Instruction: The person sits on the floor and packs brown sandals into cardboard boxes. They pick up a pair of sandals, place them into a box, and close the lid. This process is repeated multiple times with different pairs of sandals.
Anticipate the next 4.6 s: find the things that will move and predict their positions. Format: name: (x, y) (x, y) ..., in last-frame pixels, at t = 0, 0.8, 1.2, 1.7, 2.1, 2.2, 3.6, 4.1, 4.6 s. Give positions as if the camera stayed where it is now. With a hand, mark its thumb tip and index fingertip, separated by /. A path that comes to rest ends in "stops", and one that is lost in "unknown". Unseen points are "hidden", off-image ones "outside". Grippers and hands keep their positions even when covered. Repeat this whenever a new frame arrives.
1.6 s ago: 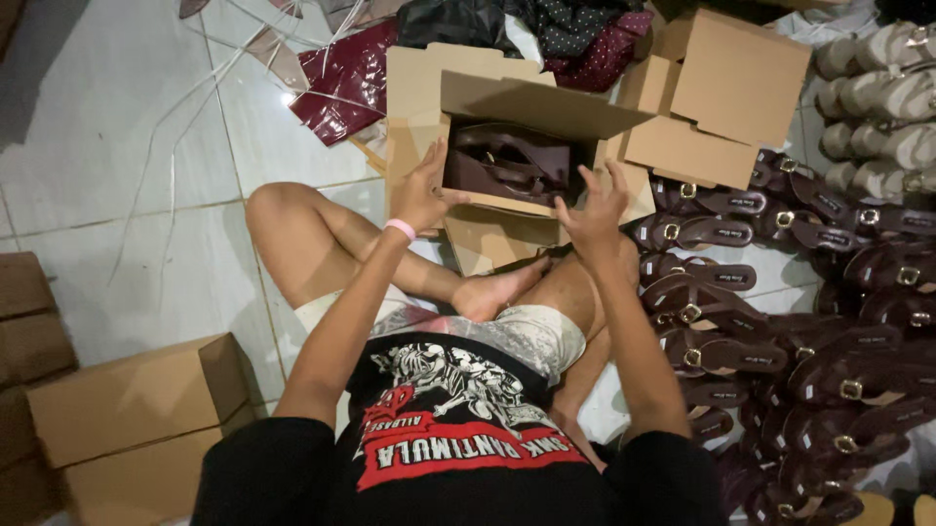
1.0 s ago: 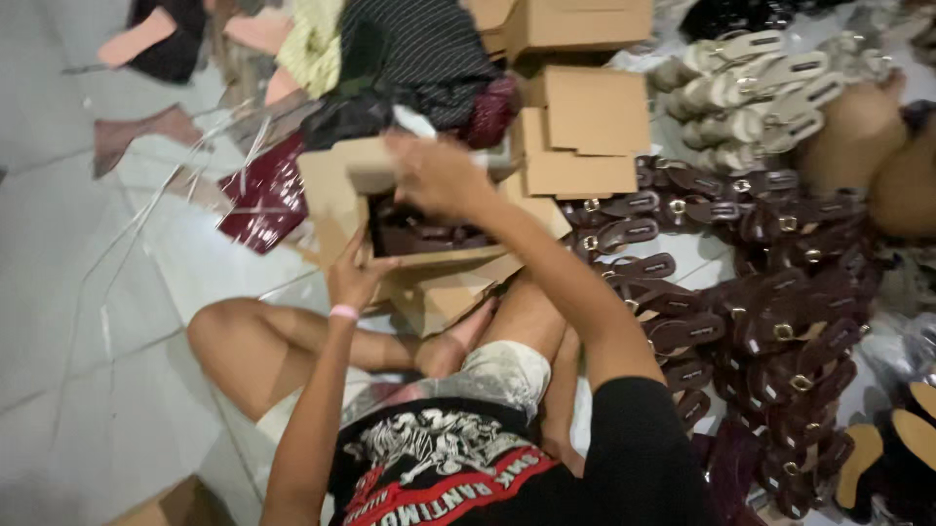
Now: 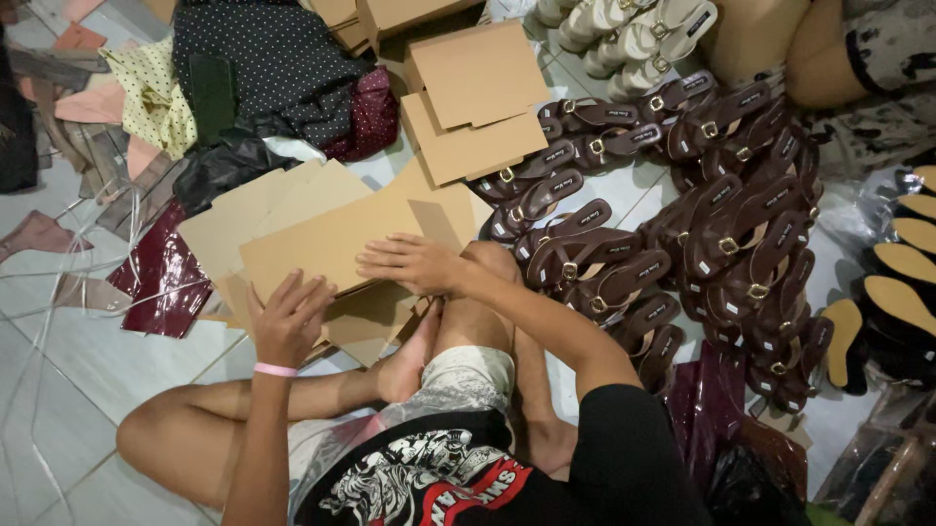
brown cardboard shoe box: (331, 256) (332, 266) (325, 261) (337, 251) (221, 323) (168, 350) outside stops
brown cardboard shoe box: hidden hidden hidden (437, 208) (437, 208) (437, 208) (414, 237) (381, 237) (327, 276)
left hand: (326, 304)/(334, 289) (312, 318)/(329, 300) (311, 314)/(328, 299) (391, 340)/(346, 316) (219, 360)/(174, 373) (154, 394)/(124, 404) (407, 303)/(426, 291) (400, 341)/(408, 312) (285, 308)/(219, 286)
right hand: (399, 274)/(360, 269) (408, 278)/(377, 271) (403, 277)/(377, 274) (327, 237)/(366, 216) (305, 335)/(257, 285) (303, 321)/(262, 285) (405, 355)/(398, 351) (429, 326)/(425, 304) (364, 286)/(369, 254)

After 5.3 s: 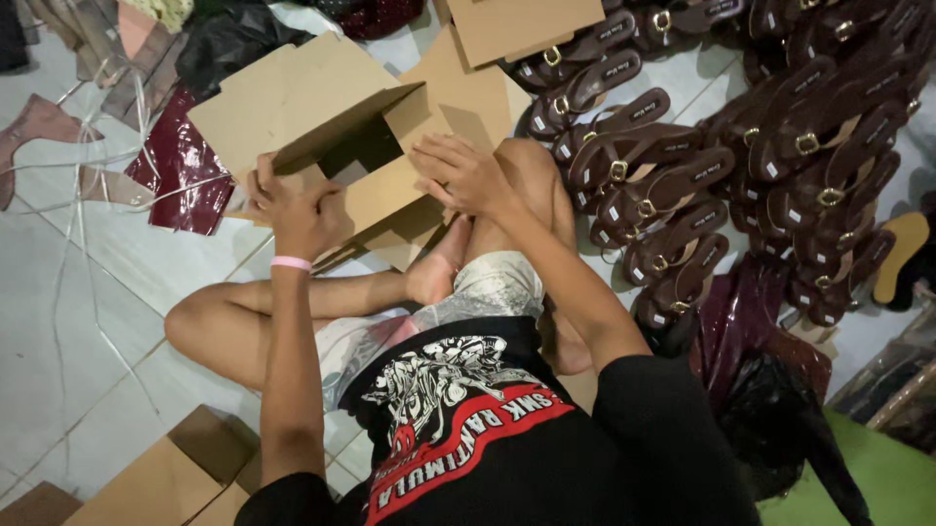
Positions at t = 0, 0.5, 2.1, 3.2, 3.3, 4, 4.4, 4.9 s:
brown wedge sandal with gold buckle: hidden hidden outside outside outside (425, 250) (453, 226) (471, 297)
brown wedge sandal with gold buckle: hidden hidden (695, 13) outside outside (513, 256) (529, 329) (476, 373)
left hand: (331, 198)/(337, 192) (329, 197)/(280, 170) (413, 206)/(440, 207) (454, 247)/(463, 265) (470, 243)/(478, 259) (364, 290)/(378, 278) (413, 254)/(412, 211) (410, 333)/(424, 301)
right hand: (425, 179)/(418, 159) (414, 163)/(411, 150) (602, 15)/outside outside outside (457, 301)/(461, 278) (597, 268)/(574, 278) (542, 312)/(490, 331)

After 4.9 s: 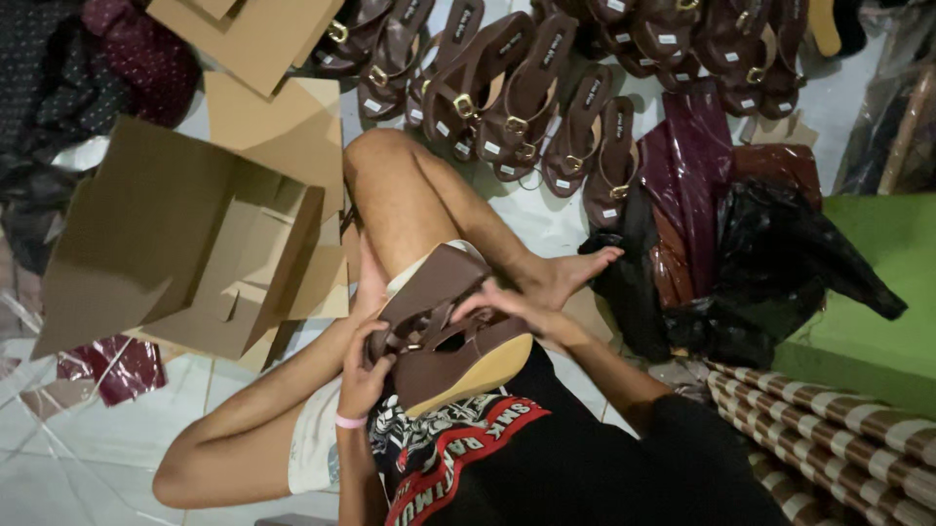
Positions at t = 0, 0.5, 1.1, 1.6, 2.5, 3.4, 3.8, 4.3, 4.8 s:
brown cardboard shoe box: (212, 251) (212, 251) (212, 251) (212, 251) (212, 251) (212, 251) (223, 249) (250, 263) (269, 271)
brown wedge sandal with gold buckle: (427, 297) (431, 292) (415, 272) (411, 266) (427, 275) (206, 236) (213, 241) (261, 262) (268, 254)
brown wedge sandal with gold buckle: (465, 365) (460, 355) (449, 335) (448, 317) (461, 311) (250, 266) (264, 279) (300, 298) (306, 286)
left hand: (391, 362)/(383, 328) (426, 384)/(398, 328) (455, 396)/(403, 310) (448, 372)/(409, 290) (468, 365)/(414, 295) (277, 307)/(176, 251) (288, 313)/(197, 272) (312, 331)/(223, 293) (322, 320)/(240, 280)
right hand: (487, 279)/(457, 320) (517, 339)/(479, 294) (496, 312)/(458, 260) (500, 298)/(417, 244) (526, 277)/(443, 249) (326, 202)/(230, 183) (326, 204)/(244, 197) (369, 234)/(278, 220) (330, 231)/(286, 231)

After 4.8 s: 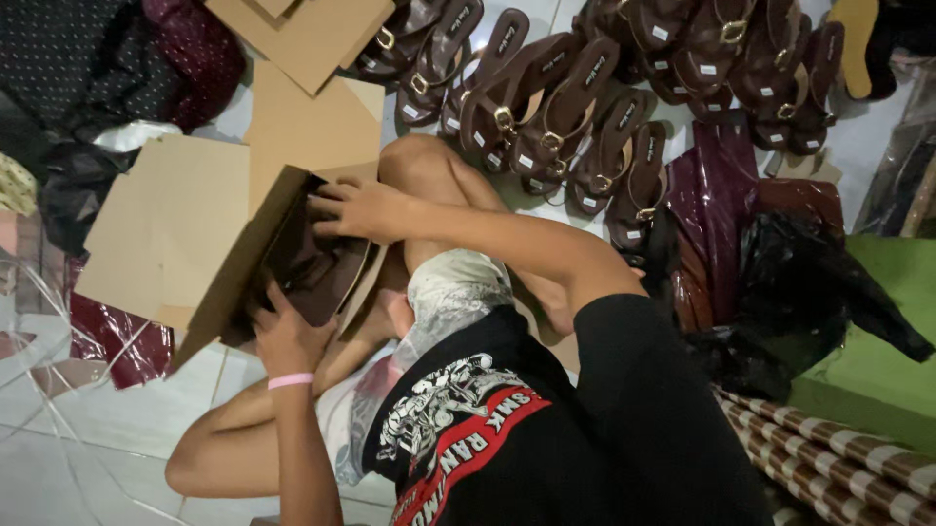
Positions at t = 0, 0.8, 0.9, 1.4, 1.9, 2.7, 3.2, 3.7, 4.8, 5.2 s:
brown cardboard shoe box: (292, 266) (250, 243) (240, 236) (250, 240) (248, 245) (260, 234) (242, 247) (249, 242) (274, 227) (272, 220)
brown wedge sandal with gold buckle: (297, 248) (247, 228) (247, 228) (247, 228) (247, 228) (247, 228) hidden hidden hidden hidden
brown wedge sandal with gold buckle: (331, 283) (266, 271) (266, 271) (266, 271) (266, 271) (266, 271) hidden hidden hidden hidden
left hand: (339, 319)/(263, 272) (216, 342)/(167, 307) (207, 326)/(160, 289) (254, 315)/(203, 283) (242, 315)/(189, 289) (274, 287)/(201, 275) (263, 287)/(207, 277) (302, 271)/(287, 261) (305, 268)/(296, 237) (291, 237)/(277, 233)
right hand: (354, 231)/(313, 228) (331, 206)/(307, 158) (327, 195)/(295, 154) (350, 233)/(311, 170) (350, 252)/(324, 164) unknown

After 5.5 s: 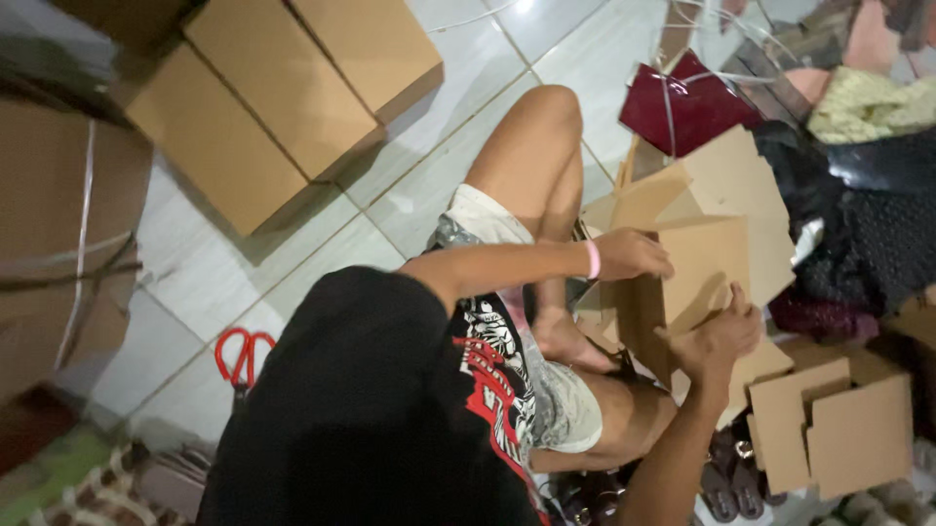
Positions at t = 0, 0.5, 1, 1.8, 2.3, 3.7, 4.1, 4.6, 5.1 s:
brown cardboard shoe box: (695, 292) (563, 40) hidden hidden hidden hidden hidden hidden hidden
flat cardboard box blank: (753, 373) (753, 373) (753, 373) (698, 344) (687, 326) (683, 322) (700, 330) stops
left hand: (652, 273)/(669, 272) (533, 44)/(504, 22) (557, 400)/(638, 391) (627, 315)/(664, 308) (611, 303)/(648, 295) (629, 309)/(673, 296) (577, 424)/(594, 422) (565, 432)/(585, 435) (568, 430)/(589, 434)
right hand: (658, 331)/(733, 291) (596, 238)/(633, 202) (453, 269)/(458, 270) (697, 376)/(726, 417) (693, 338)/(707, 377) (544, 449)/(548, 470) (521, 497)/outside outside outside

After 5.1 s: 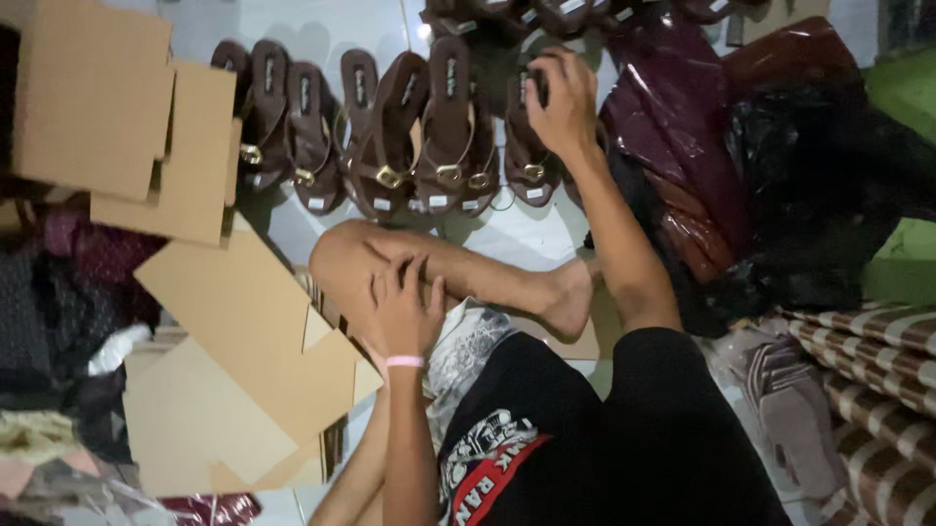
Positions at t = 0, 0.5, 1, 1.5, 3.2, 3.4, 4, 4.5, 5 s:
pair of brown sandals: hidden hidden hidden hidden hidden hidden hidden (683, 64) (693, 117)
right hand: (529, 86)/(537, 65) (578, 80)/(598, 44) (581, 77)/(587, 54) (572, 77)/(587, 39) unknown

